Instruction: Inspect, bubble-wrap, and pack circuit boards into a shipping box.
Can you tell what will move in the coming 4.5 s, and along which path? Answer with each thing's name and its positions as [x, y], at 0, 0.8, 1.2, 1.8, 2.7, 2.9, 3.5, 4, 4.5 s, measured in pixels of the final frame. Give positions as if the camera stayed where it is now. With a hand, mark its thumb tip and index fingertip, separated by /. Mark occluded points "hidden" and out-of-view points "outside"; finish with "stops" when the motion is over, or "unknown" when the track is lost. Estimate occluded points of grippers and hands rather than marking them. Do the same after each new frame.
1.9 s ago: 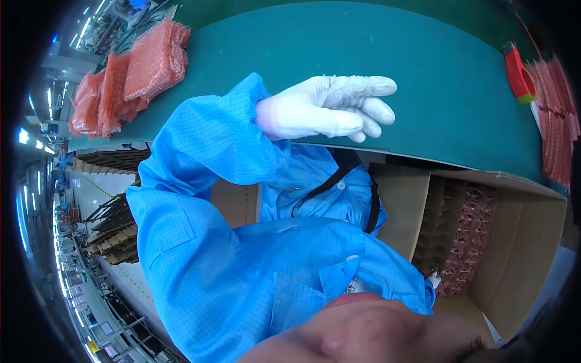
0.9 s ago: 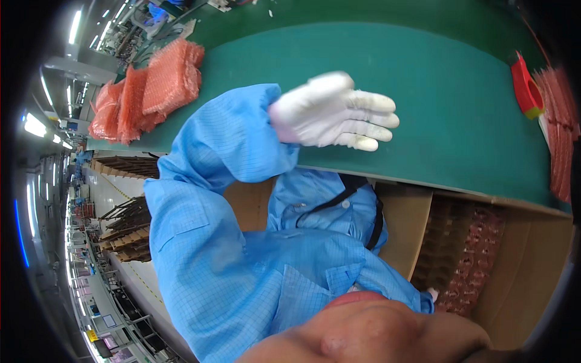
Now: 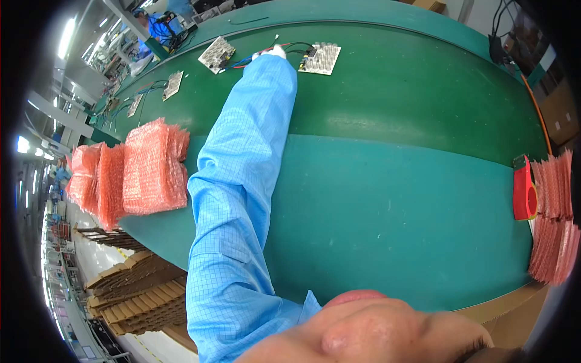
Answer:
white circuit board with wires: [320, 58] [330, 281] [250, 212] [312, 259] [277, 220] [315, 240] [321, 281] [304, 294] [310, 286]
left hand: [292, 61]/[279, 43] [321, 204]/[323, 180] [177, 260]/[176, 185] [307, 291]/[317, 228] [250, 200]/[293, 203] [295, 273]/[318, 224] [305, 298]/[308, 255] [277, 251]/[333, 283] [267, 284]/[322, 261]
right hand: [414, 324]/[415, 322] [336, 232]/[348, 198] [318, 201]/[314, 200] [369, 211]/[377, 185] [335, 254]/[335, 228] [340, 267]/[343, 239] [345, 280]/[359, 280] [350, 288]/[361, 301] [354, 281]/[357, 265]

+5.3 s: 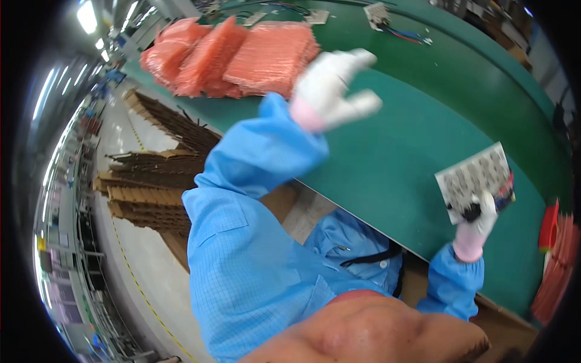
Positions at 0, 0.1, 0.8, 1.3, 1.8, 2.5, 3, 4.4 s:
white circuit board with wires: [474, 181] [483, 191] [467, 180] [462, 186] [463, 205] [517, 227] [450, 206] [447, 217]
pink bubble-wrap bag: hidden hidden [420, 125] [402, 144] [404, 172] [424, 178] [450, 193] [453, 225]
left hand: [368, 100]/[361, 57] [303, 57]/[289, 38] [414, 145]/[410, 138] [404, 135]/[404, 136] [420, 171]/[415, 171] [422, 134]/[415, 137] [418, 252]/[446, 217] [454, 228]/[465, 213]
right hand: [486, 193]/[481, 177] [494, 203]/[492, 183] [475, 201]/[485, 164] [454, 195]/[461, 181] [452, 219]/[461, 211] [519, 245]/[516, 236] [445, 218]/[446, 194] [481, 272]/[507, 260]

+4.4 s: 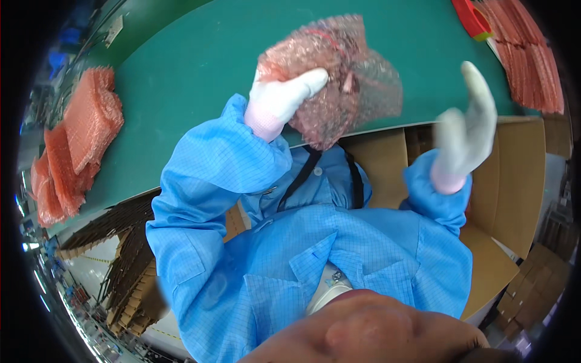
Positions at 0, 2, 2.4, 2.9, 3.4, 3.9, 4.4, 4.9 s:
left hand: [329, 84]/[333, 57] [344, 78]/[372, 121] [352, 80]/[392, 119] [342, 84]/[366, 105] [267, 59]/[349, 106] [243, 74]/[309, 73] [283, 149]/[289, 49] [291, 132]/[267, 24]
right hand: [413, 106]/[439, 68] [431, 191]/[432, 191] [429, 195]/[432, 195] [430, 195]/[434, 196] [426, 183]/[430, 182] [399, 164]/[401, 164] [278, 66]/[285, 82] [264, 79]/[263, 79]

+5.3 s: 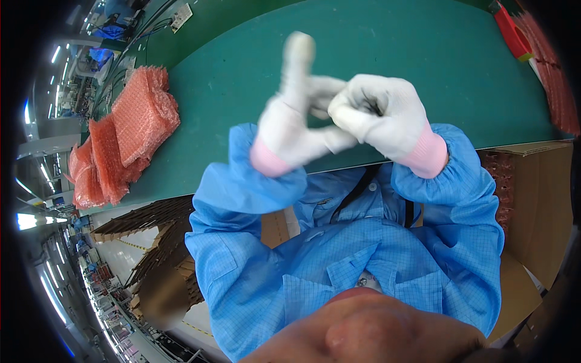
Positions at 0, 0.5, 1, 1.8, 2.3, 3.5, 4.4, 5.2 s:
white circuit board with wires: hidden hidden hidden outside outside [247, 112] [315, 109] [321, 37]
left hand: [350, 136]/[298, 37] [303, 210]/[319, 47] [217, 85]/[357, 64] [242, 88]/[229, 66] [245, 97]/[231, 72] [201, 100]/[286, 49] [302, 141]/[313, 80] [335, 80]/[292, 14]
right hand: [337, 113]/[340, 117] [339, 102]/[320, 98] [352, 103]/[328, 96] outside outside [348, 132]/[361, 108] [346, 92]/[345, 88] [327, 46]/[336, 17]

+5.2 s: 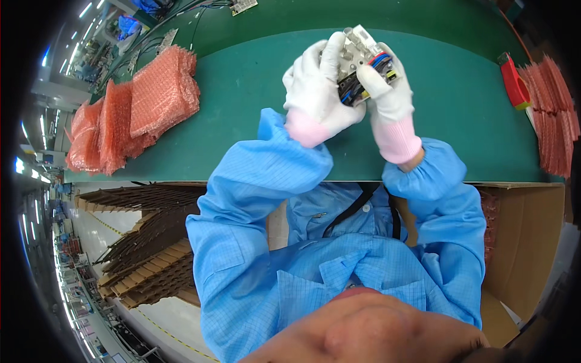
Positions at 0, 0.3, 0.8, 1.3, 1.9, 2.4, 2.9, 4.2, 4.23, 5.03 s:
white circuit board with wires: [363, 64] [384, 51] [400, 76] [368, 86] [379, 90] [369, 130] [399, 148] [362, 107] [362, 101] [505, 220]
pink bubble-wrap bag: hidden hidden hidden [170, 79] [286, 87] [291, 101] [332, 111] [371, 120] [371, 115] [495, 222]
left hand: [358, 102]/[339, 38] [373, 91]/[349, 23] [152, 93]/[144, 94] [170, 66]/[158, 60] [285, 100]/[280, 96] [246, 67]/[251, 70] [297, 70]/[311, 74] [360, 120]/[360, 97] [361, 116]/[361, 93] [435, 91]/[433, 63]
right hand: [362, 71]/[371, 50] [363, 68]/[360, 44] [430, 80]/[415, 64] [405, 98]/[389, 65] [380, 112]/[381, 95] [367, 141]/[372, 124] [409, 145]/[398, 143] [423, 130]/[420, 104] [437, 124]/[438, 100] [504, 236]/[507, 221]

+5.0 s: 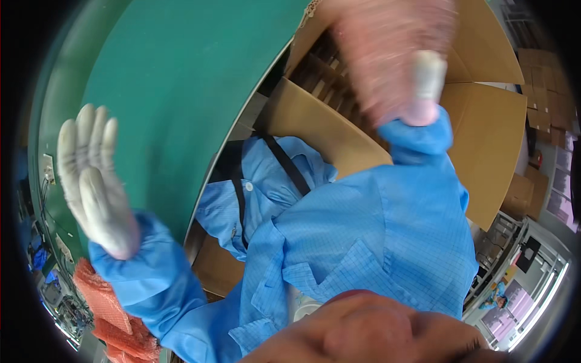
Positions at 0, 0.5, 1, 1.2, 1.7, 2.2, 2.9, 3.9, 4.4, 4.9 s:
white circuit board with wires: [390, 54] [404, 106] hidden hidden hidden hidden hidden hidden hidden hidden
white circuit board with wires: [48, 168] [48, 168] [48, 168] [48, 168] [48, 168] [49, 140] [132, 240] [95, 231] [102, 231] [104, 221]
pink bubble-wrap bag: [390, 54] [404, 106] hidden hidden hidden hidden hidden hidden hidden hidden
left hand: [91, 141]/[82, 100] [105, 121]/[101, 107] [78, 132]/[64, 126] [72, 158]/[59, 163] [58, 158]/[49, 169] unknown
right hand: [420, 60]/[407, 36] [398, 99]/[408, 99] [399, 101]/[401, 90] [392, 94]/[397, 92] [385, 117]/[391, 115] [359, 101]/[372, 100] [148, 164]/[137, 139] [150, 218]/[130, 197] [130, 224]/[88, 212] [148, 156]/[119, 161]

